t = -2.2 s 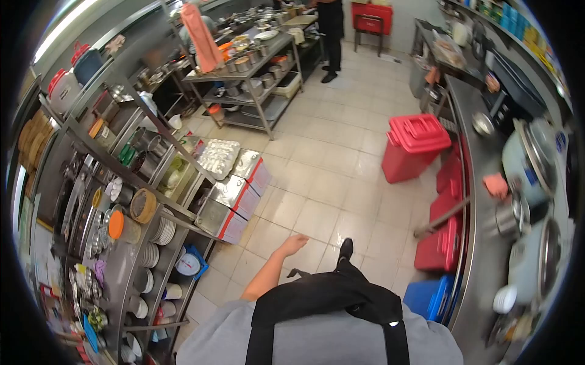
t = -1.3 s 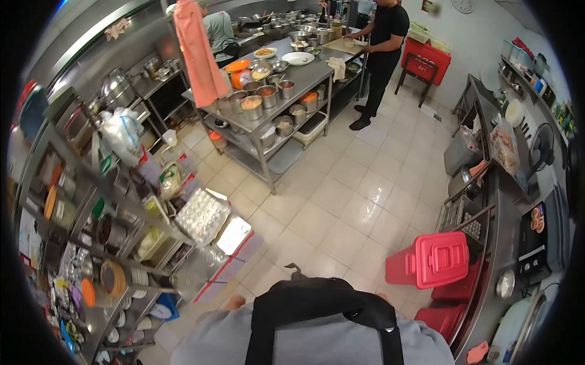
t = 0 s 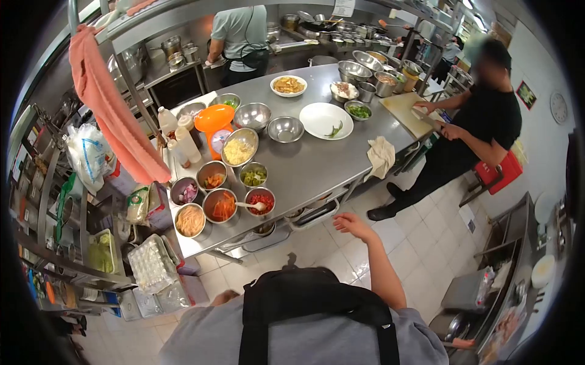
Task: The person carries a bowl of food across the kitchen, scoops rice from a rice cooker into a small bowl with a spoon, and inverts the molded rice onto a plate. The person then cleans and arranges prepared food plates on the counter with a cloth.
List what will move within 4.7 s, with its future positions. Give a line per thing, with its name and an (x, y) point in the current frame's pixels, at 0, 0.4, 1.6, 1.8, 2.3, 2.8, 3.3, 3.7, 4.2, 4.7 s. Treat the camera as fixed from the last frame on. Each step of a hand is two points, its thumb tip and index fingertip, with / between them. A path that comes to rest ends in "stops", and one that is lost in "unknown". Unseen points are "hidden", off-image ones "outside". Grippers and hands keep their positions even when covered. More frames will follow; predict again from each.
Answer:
white bowl of stir-fried noodles: (288, 86) (288, 86) (295, 82) (283, 105) (182, 320) outside hidden hidden hidden hidden
left hand: (237, 296)/(237, 297) (243, 264)/(242, 264) (333, 324)/(333, 323) (335, 336)/(337, 335) outside outside outside unknown
right hand: (337, 218)/(333, 217) (319, 97)/(314, 99) (312, 87)/(309, 91) (306, 108)/(301, 112) (203, 311)/(195, 307) outside unknown

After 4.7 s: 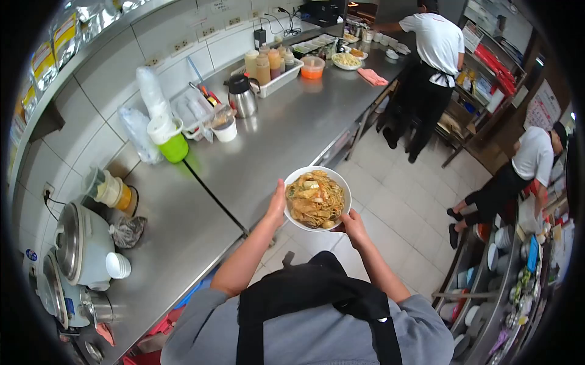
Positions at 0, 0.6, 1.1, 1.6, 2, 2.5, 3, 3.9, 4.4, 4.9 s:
white bowl of stir-fried noodles: (316, 198) (314, 128) (312, 102) stops
steel rice cooker lid with white handle: (68, 241) (68, 241) (68, 241) (68, 241) (68, 241) (68, 241) (68, 241) (65, 249) (92, 249) (155, 276)
small steel rice mold bowl: hidden hidden hidden hidden hidden hidden (86, 319) (82, 312) (80, 306) (77, 306)
left hand: (279, 181)/(290, 186) (295, 106)/(293, 117) (265, 121)/(261, 127) (208, 330)/(209, 317) (186, 350)/(185, 345) (141, 364)/(141, 362) (89, 321)/(85, 316) (77, 310)/(75, 308) (78, 314)/(81, 309) (79, 316)/(81, 313)
right hand: (340, 214)/(335, 211) (337, 122)/(334, 122) (324, 92)/(330, 85) (165, 248)/(159, 244) (127, 289)/(113, 268) (114, 279)/(102, 259) (88, 306)/(87, 304) (55, 235)/(52, 227) (86, 235)/(88, 229) (151, 265)/(159, 264)

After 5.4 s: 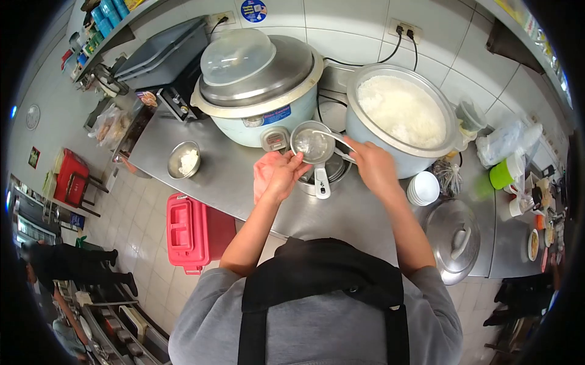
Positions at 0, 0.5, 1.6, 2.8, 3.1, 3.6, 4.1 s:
small steel rice mold bowl: (313, 142) (307, 139) (307, 132) (316, 122) (341, 88) (374, 90) (380, 88)
white plastic rice paddle: (336, 140) (320, 139) (407, 91) (385, 118) (401, 117) (405, 97) (401, 66)
left hand: (299, 152)/(305, 152) (297, 151)/(294, 142) (290, 139)/(300, 138) (330, 125)/(306, 107) (356, 88)/(329, 78) (373, 68)/(361, 73) (356, 66)/(385, 77)
right hand: (356, 158)/(351, 142) (341, 151)/(326, 139) (418, 95)/(415, 91) (405, 119)/(410, 124) (416, 114)/(420, 122) (423, 98)/(419, 101) (426, 84)/(420, 66)

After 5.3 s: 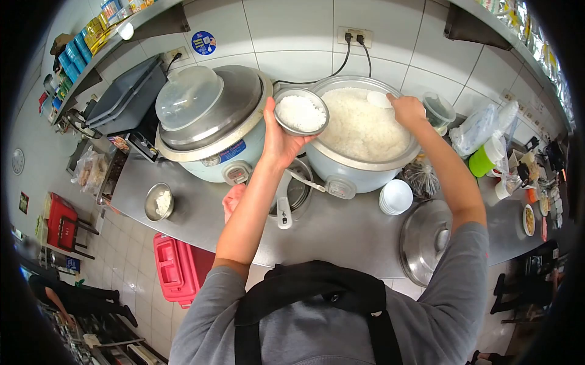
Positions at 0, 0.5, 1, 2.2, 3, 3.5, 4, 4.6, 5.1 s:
small steel rice mold bowl: (301, 112) (296, 112) hidden (331, 108) (316, 108) (287, 116) (276, 121) (344, 103) (339, 103)
white plastic rice paddle: (384, 102) (375, 112) (384, 137) (342, 105) (341, 97) (363, 105) (358, 126) (369, 89) (353, 104)
right hand: (401, 107)/(390, 94) (388, 117)/(379, 111) (394, 137)/(387, 132) (362, 106)/(355, 89) (359, 106)/(347, 97) (374, 108)/(371, 105) (362, 124)/(363, 124) (380, 99)/(378, 90) (372, 117)/(362, 94)

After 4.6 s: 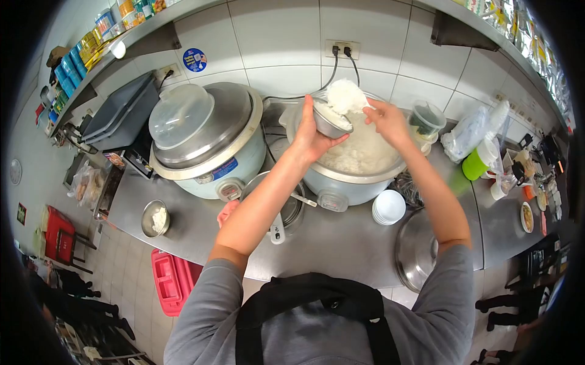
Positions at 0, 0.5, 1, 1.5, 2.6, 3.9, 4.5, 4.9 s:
small steel rice mold bowl: (331, 119) (327, 118) (259, 93) (265, 118) (288, 124) (339, 114) (329, 114) (329, 113)
white plastic rice paddle: (356, 102) (340, 118) (311, 139) (367, 110) (348, 142) (358, 97) (343, 107) (353, 99)
left hand: (308, 94)/(333, 103) (302, 95)/(331, 102) (226, 81)/(258, 78) (228, 111)/(266, 103) (257, 109)/(286, 111) (314, 94)/(337, 102) (301, 98)/(328, 99) (301, 99)/(327, 99)
right hand: (367, 112)/(365, 102) (359, 130)/(348, 109) (330, 148)/(319, 136) (376, 113)/(371, 108) (353, 141)/(358, 148) (377, 122)/(368, 99) (363, 124)/(354, 105) (369, 119)/(360, 101)

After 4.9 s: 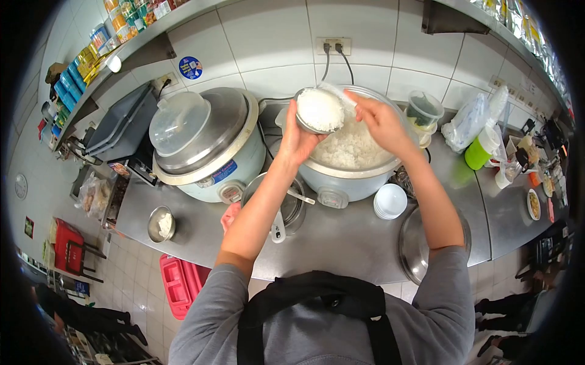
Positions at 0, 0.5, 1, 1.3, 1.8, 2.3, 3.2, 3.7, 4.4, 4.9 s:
steel rice cooker lid with white handle: (435, 243) (435, 243) (435, 243) (435, 243) (435, 243) (435, 243) (433, 243) (449, 193) (337, 125) (314, 142)
small steel rice mold bowl: (319, 110) (320, 112) (320, 110) (319, 109) (312, 105) (315, 103) (330, 241) (315, 244) stops
white plastic rice paddle: (341, 94) (331, 103) (338, 100) (348, 91) (333, 105) (333, 115) (452, 218) (481, 150) (333, 88) (320, 113)
left hand: (290, 98)/(318, 97) (289, 99)/(318, 96) (288, 98)/(318, 97) (287, 99)/(319, 96) (285, 103)/(309, 94) (305, 107)/(297, 97) (306, 224)/(337, 226) (298, 236)/(304, 238) (299, 262)/(302, 260) (299, 249)/(298, 248)
right hand: (359, 113)/(348, 95) (355, 115)/(345, 99) (355, 114)/(344, 97) (363, 113)/(353, 99) (338, 123)/(337, 111) (330, 127)/(335, 115) (445, 230)/(455, 232) (477, 174)/(484, 179) (339, 96)/(352, 92) (331, 130)/(333, 114)

